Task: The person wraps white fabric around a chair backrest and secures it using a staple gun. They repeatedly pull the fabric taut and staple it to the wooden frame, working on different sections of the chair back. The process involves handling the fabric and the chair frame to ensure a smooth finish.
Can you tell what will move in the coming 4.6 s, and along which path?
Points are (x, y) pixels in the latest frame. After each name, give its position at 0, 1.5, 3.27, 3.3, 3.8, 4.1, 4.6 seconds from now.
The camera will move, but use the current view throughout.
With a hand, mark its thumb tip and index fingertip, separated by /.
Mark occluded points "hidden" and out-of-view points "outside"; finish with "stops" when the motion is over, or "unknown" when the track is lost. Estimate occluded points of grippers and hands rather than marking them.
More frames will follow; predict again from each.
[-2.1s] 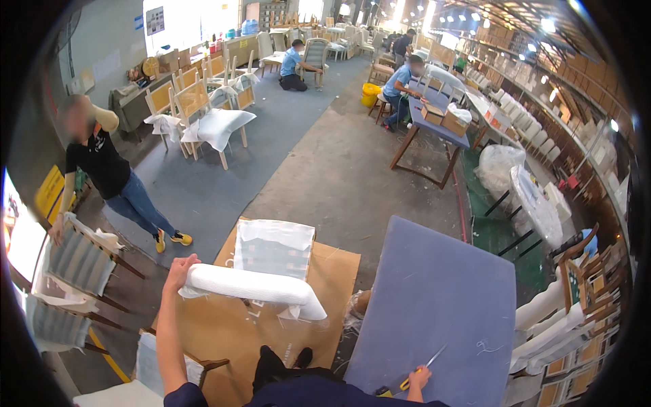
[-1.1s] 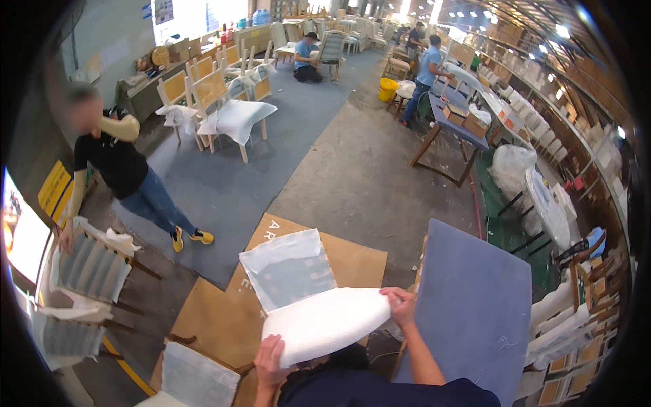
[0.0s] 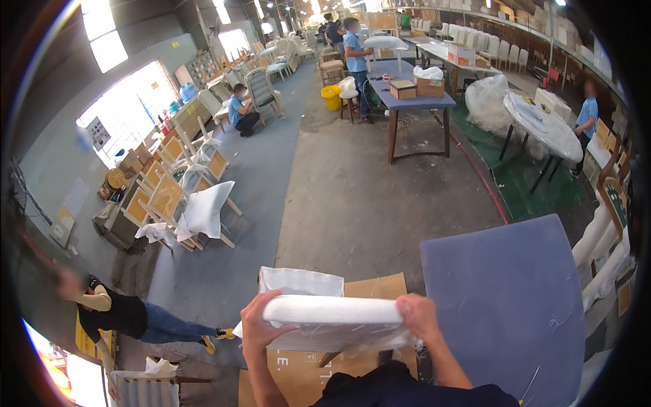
wooden chair with white fabric backrest: (325, 313) (321, 294) (505, 274) (504, 272) (502, 263) (499, 263) (499, 275)
left hand: (298, 326)/(281, 294) (274, 287)/(272, 291) (509, 245)/(490, 223) (510, 247)/(496, 219) (471, 290)/(506, 253) (486, 282)/(509, 249) (471, 285)/(503, 257)
right hand: (393, 306)/(396, 301) (439, 304)/(430, 309) (478, 338)/(474, 334) (479, 331)/(475, 328) (520, 293)/(514, 292) (524, 295)/(518, 288) (503, 294)/(489, 291)

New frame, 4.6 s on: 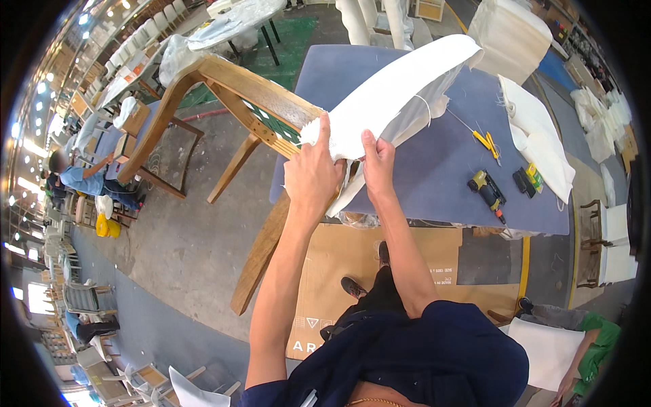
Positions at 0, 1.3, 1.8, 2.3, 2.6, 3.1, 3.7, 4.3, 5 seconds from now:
wooden chair with white fabric backrest: (341, 127) (378, 111) (408, 104) (389, 108) (351, 128) (335, 122) (372, 109) (409, 83) (387, 76)
yellow and black pneumatic staple gun: (487, 192) (487, 192) (487, 192) (477, 187) (442, 186) (386, 149) (457, 161) (478, 159) (478, 159)
left hand: (337, 164)/(322, 117) (337, 132)/(306, 100) (336, 128)/(310, 106) (330, 134)/(304, 103) (344, 132)/(315, 101) (351, 134)/(322, 101) (339, 144)/(310, 102) (458, 26)/(452, 15) (454, 54)/(451, 45)
right hand: (364, 130)/(352, 144) (334, 141)/(322, 158) (455, 185)/(460, 173) (470, 192)/(475, 183) (434, 187)/(431, 183) (379, 161)/(379, 155) (452, 172)/(455, 166) (458, 62)/(462, 58) (450, 66)/(451, 66)

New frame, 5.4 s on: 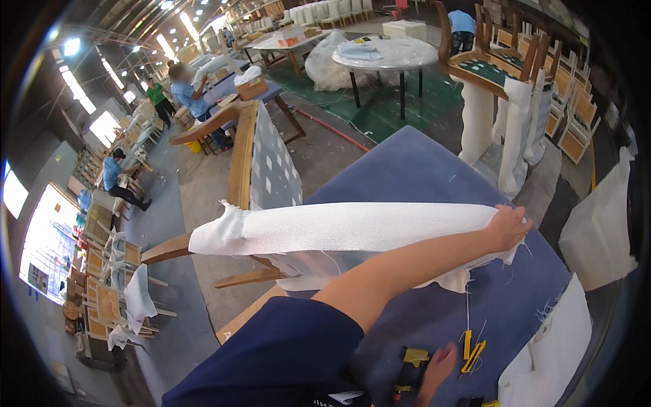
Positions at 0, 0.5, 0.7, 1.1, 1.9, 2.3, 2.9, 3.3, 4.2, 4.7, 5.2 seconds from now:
wooden chair with white fabric backrest: (315, 229) (308, 231) (311, 227) (387, 248) (402, 256) (384, 251) (379, 253) (351, 237) (310, 231) (381, 249) (379, 256)
yellow and black pneumatic staple gun: (411, 368) (415, 366) (436, 359) (543, 283) (534, 281) (485, 325) (412, 378) (413, 369) (413, 351) (540, 302) (535, 294)
left hand: (520, 236)/(526, 222) (518, 234)/(523, 222) (518, 238)/(526, 226) (511, 231)/(525, 212) (503, 230)/(520, 218) (506, 224)/(510, 201) (522, 214)/(509, 217) (509, 239)/(506, 226) (518, 238)/(531, 221) (506, 234)/(526, 215) (502, 233)/(521, 219)
right hand: (440, 350)/(453, 342) (403, 368)/(428, 359) (437, 351)/(445, 346) (515, 267)/(519, 261) (504, 261)/(509, 255) (464, 315)/(472, 313) (517, 254)/(505, 244) (510, 237)/(509, 242) (407, 349)/(425, 341) (507, 270)/(513, 265) (499, 263)/(509, 256)

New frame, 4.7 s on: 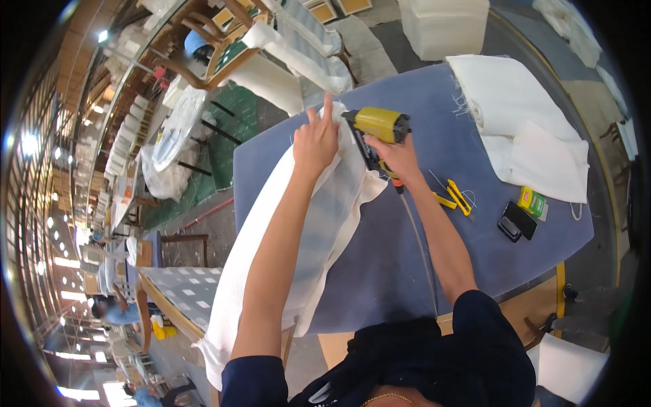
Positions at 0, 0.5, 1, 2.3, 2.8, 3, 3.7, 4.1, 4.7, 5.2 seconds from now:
wooden chair with white fabric backrest: (270, 254) (276, 258) (281, 255) (273, 260) (270, 258) (262, 262) (277, 273) (302, 257) (304, 225) (267, 272)
yellow and black pneumatic staple gun: (376, 132) (372, 132) (374, 145) (364, 167) (361, 173) (347, 178) (356, 192) (366, 188) (337, 203) (335, 206)
left hand: (335, 125)/(328, 96) (334, 128)/(330, 103) (327, 139)/(330, 104) (317, 157)/(323, 120) (297, 131)/(303, 130) (296, 135)/(299, 141) (310, 174)/(310, 139) (312, 183)/(309, 139) (271, 163)/(281, 158) (306, 183)/(298, 154)
right hand: (366, 140)/(368, 130) (358, 143)/(361, 129) (350, 158)/(354, 144) (345, 175)/(348, 161) (345, 177)/(347, 164) (340, 181)/(343, 171) (336, 191)/(342, 173) (331, 198)/(336, 179) (309, 207)/(331, 193) (335, 197)/(339, 185)

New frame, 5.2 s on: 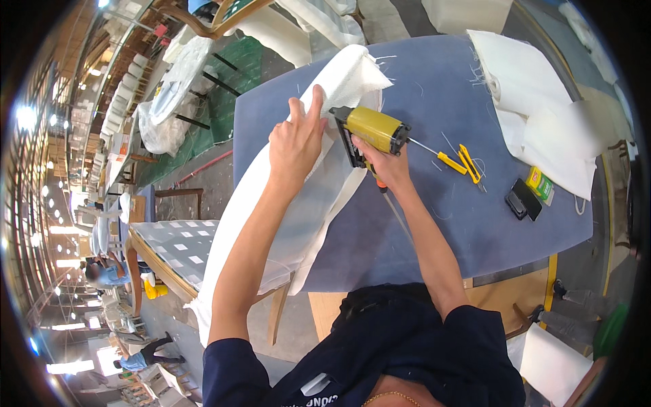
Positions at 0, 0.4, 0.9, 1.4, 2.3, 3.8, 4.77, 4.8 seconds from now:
wooden chair with white fabric backrest: (270, 219) (275, 221) (265, 211) (264, 226) (340, 167) (349, 147) (340, 158) (344, 161)
yellow and black pneumatic staple gun: (370, 132) (357, 145) (355, 150) (359, 154) (412, 199) (439, 237) stops
left hand: (319, 123)/(314, 91) (312, 134)/(319, 91) (284, 108)/(290, 112) (304, 142)/(297, 109) (296, 144)/(273, 112) (275, 139)/(264, 107) (312, 87)/(314, 65) (316, 90)/(318, 66)
right hand: (351, 141)/(355, 129) (343, 155)/(347, 141) (338, 158)/(341, 148) (340, 164)/(343, 153) (399, 199)/(410, 193) (428, 234)/(435, 231) stops

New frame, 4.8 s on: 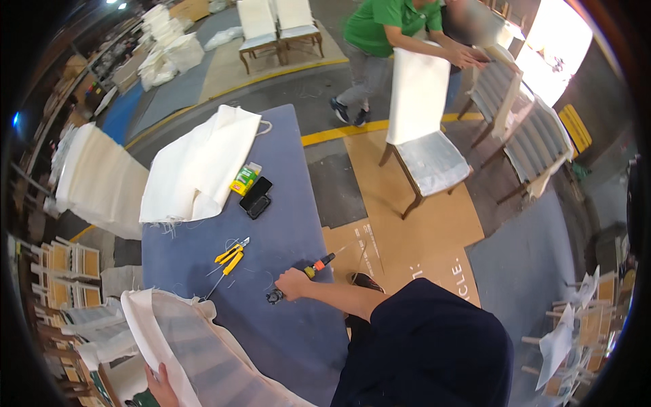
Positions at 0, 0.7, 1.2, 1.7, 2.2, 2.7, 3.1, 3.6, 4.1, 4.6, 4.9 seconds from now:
wooden chair with white fabric backrest: (203, 364) (193, 343) (199, 362) (206, 374) outside outside outside outside (209, 373) outside outside
yellow and black pneumatic staple gun: (291, 285) (303, 304) (207, 321) (184, 345) (194, 337) (195, 344) (202, 359) (210, 369) (210, 377) (209, 375) (210, 372)
left hand: (162, 367)/(149, 359) (163, 360)/(140, 364) (130, 343)/(137, 339) (152, 355)/(161, 347) (151, 362)/(166, 358) (179, 376)/(158, 372) (186, 382)/(159, 369) (193, 390)/(160, 374) (172, 396)/(176, 385) (194, 396)/(171, 387) (197, 394)/(169, 383)
right hand: (287, 295)/(286, 289) (302, 316)/(294, 307) (215, 332)/(212, 313) (189, 352)/(187, 334) (196, 350)/(194, 343) (196, 357)/(194, 351) (207, 371)/(202, 365) (217, 381)/(210, 376) (218, 384)/(209, 369) (216, 389)/(210, 373) (214, 384)/(209, 377)

